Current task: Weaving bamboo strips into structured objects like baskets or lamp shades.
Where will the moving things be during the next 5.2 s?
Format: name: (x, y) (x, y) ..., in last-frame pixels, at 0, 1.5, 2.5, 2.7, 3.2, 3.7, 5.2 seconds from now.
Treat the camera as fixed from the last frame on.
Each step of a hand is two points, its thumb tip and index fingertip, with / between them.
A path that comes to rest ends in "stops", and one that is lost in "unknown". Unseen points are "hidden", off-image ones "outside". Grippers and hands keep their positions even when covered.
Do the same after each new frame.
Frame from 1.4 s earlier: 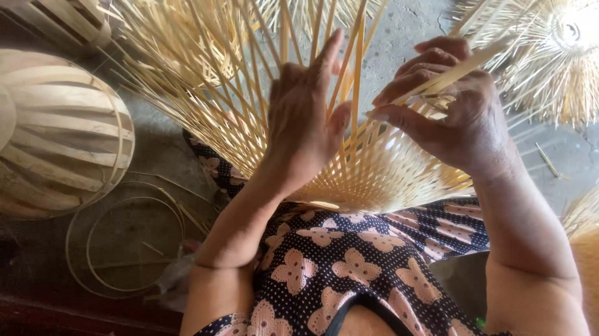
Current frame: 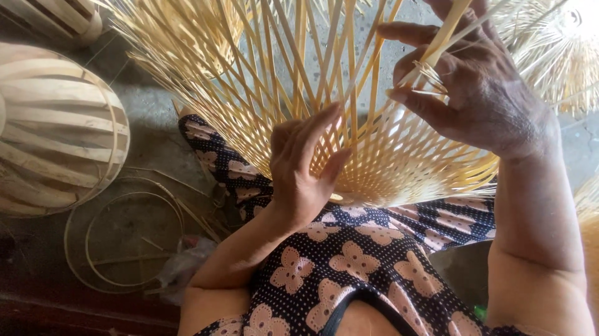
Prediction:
large bowl-shaped woven bamboo shade: (328, 145) (326, 144) (331, 113) (334, 112) (348, 134) (344, 136) (337, 132)
left hand: (356, 150)/(333, 112) (356, 146)/(328, 109) (381, 154)/(371, 134) (388, 136)/(373, 139) (369, 125)/(364, 126) (366, 123)/(359, 125) (366, 149)/(354, 117)
right hand: (390, 94)/(387, 57) (374, 82)/(374, 55) (440, 128)/(444, 122) (419, 122)/(421, 120) (418, 117)/(411, 104) (407, 120)/(405, 116) (397, 86)/(398, 78)

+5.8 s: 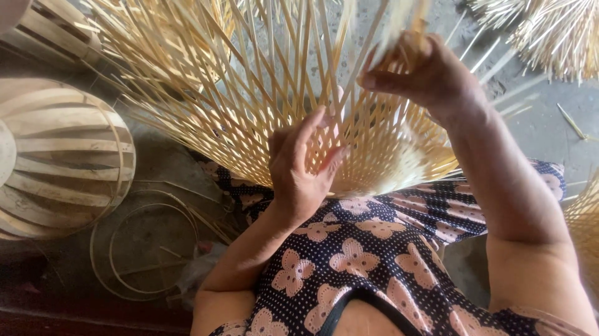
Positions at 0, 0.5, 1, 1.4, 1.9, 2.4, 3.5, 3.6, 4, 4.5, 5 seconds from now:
large bowl-shaped woven bamboo shade: (318, 135) (315, 135) (313, 145) (309, 144) (304, 142) (304, 143) (303, 140) (306, 139) (303, 141) (300, 143) (294, 142)
left hand: (351, 149)/(320, 115) (340, 137)/(319, 109) (327, 101)/(312, 91) (314, 97)/(298, 60) (329, 151)/(304, 124) (328, 152)/(311, 135) (330, 150)/(301, 134) (330, 151)/(299, 133) (331, 157)/(288, 133) (332, 154)/(294, 132) (334, 152)/(294, 131)
right hand: (368, 85)/(368, 68) (360, 79)/(361, 51) (341, 110)/(349, 97) (341, 87)/(325, 80) (342, 97)/(331, 54) (348, 90)/(346, 69) (348, 87)/(352, 64) (352, 80)/(355, 44) (335, 96)/(339, 83) (325, 88)/(326, 59) (320, 77)/(327, 28)

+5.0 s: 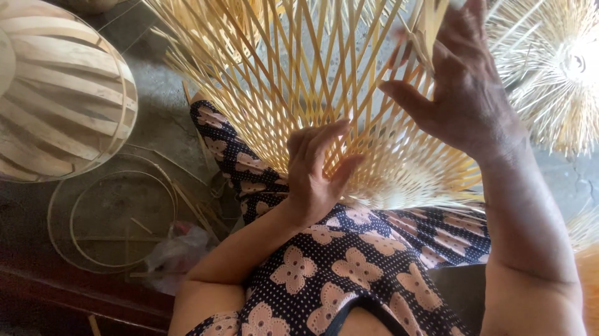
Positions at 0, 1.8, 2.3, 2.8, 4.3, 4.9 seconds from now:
large bowl-shaped woven bamboo shade: (342, 135) hidden hidden (491, 272) stops
left hand: (367, 157)/(342, 126) (336, 162)/(339, 147) (328, 168)/(333, 153) (337, 174)/(349, 157) (284, 99)/(284, 82) unknown

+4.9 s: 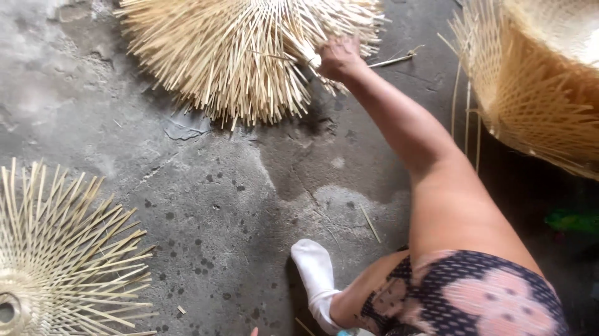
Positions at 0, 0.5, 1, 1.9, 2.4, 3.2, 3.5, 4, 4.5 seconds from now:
pale woven bamboo disc with long spokes: (19, 299) (19, 299) (19, 299) outside (125, 239) stops
small cupped woven bamboo piece: outside outside outside outside outside outside outside (210, 285) (227, 303)
grey cylindrical pot: outside outside outside outside hidden hidden hidden (269, 296) (255, 271)
right hand: (319, 76)/(321, 61) (334, 146)/(325, 129) (346, 156)/(337, 144) (327, 173)/(315, 154) (292, 203)/(279, 188) (262, 275)/(239, 247) (262, 331)/(201, 300) (241, 297)/(213, 281) outside/(201, 300)

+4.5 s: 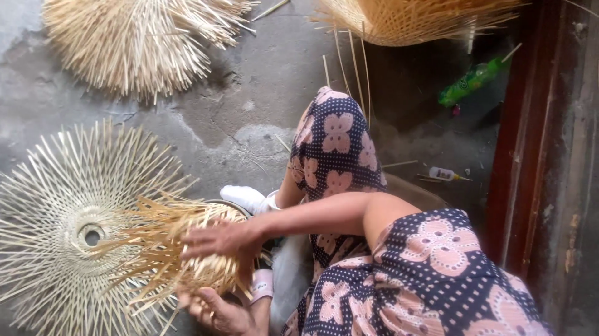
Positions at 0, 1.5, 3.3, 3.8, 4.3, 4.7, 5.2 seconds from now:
pale woven bamboo disc with long spokes: (91, 237) (91, 237) (91, 237) (95, 248) (148, 259) (174, 262) (203, 260)
small cupped woven bamboo piece: (201, 252) (171, 77) hidden (237, 70) stops
left hand: (210, 293)/(181, 294) (174, 281)/(160, 284) (144, 314)/(105, 335) (114, 289)/(114, 286) outside/(264, 332) outside outside
right hand: (252, 289)/(181, 259) (293, 227)/(282, 236) unknown

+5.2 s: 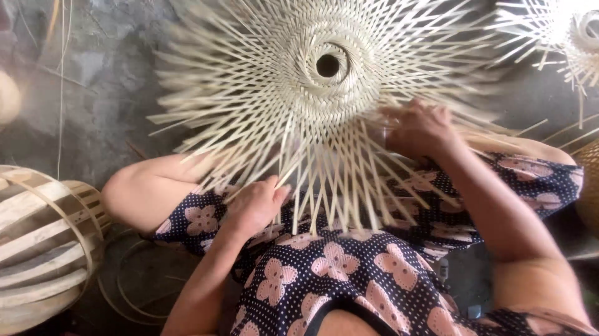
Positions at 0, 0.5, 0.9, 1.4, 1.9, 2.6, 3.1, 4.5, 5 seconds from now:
pale woven bamboo disc with long spokes: (328, 65) (336, 68) (338, 69) (338, 72) (335, 66) (336, 65) (336, 73) (338, 58) (334, 61)
left hand: (282, 185)/(279, 186) (346, 96)/(322, 23) (351, 100)/(326, 30) (351, 107)/(325, 38) (337, 95)/(326, 40) (316, 72)/(328, 41) (324, 74)/(326, 47) (319, 63)/(324, 39) (316, 64)/(308, 47)
right hand: (378, 132)/(382, 109) (375, 139)/(386, 112) (349, 105)/(345, 39) (341, 118)/(341, 42) (330, 104)/(339, 38) (331, 91)/(335, 45) (335, 83)/(336, 52) (349, 95)/(353, 84) (324, 28)/(314, 20)

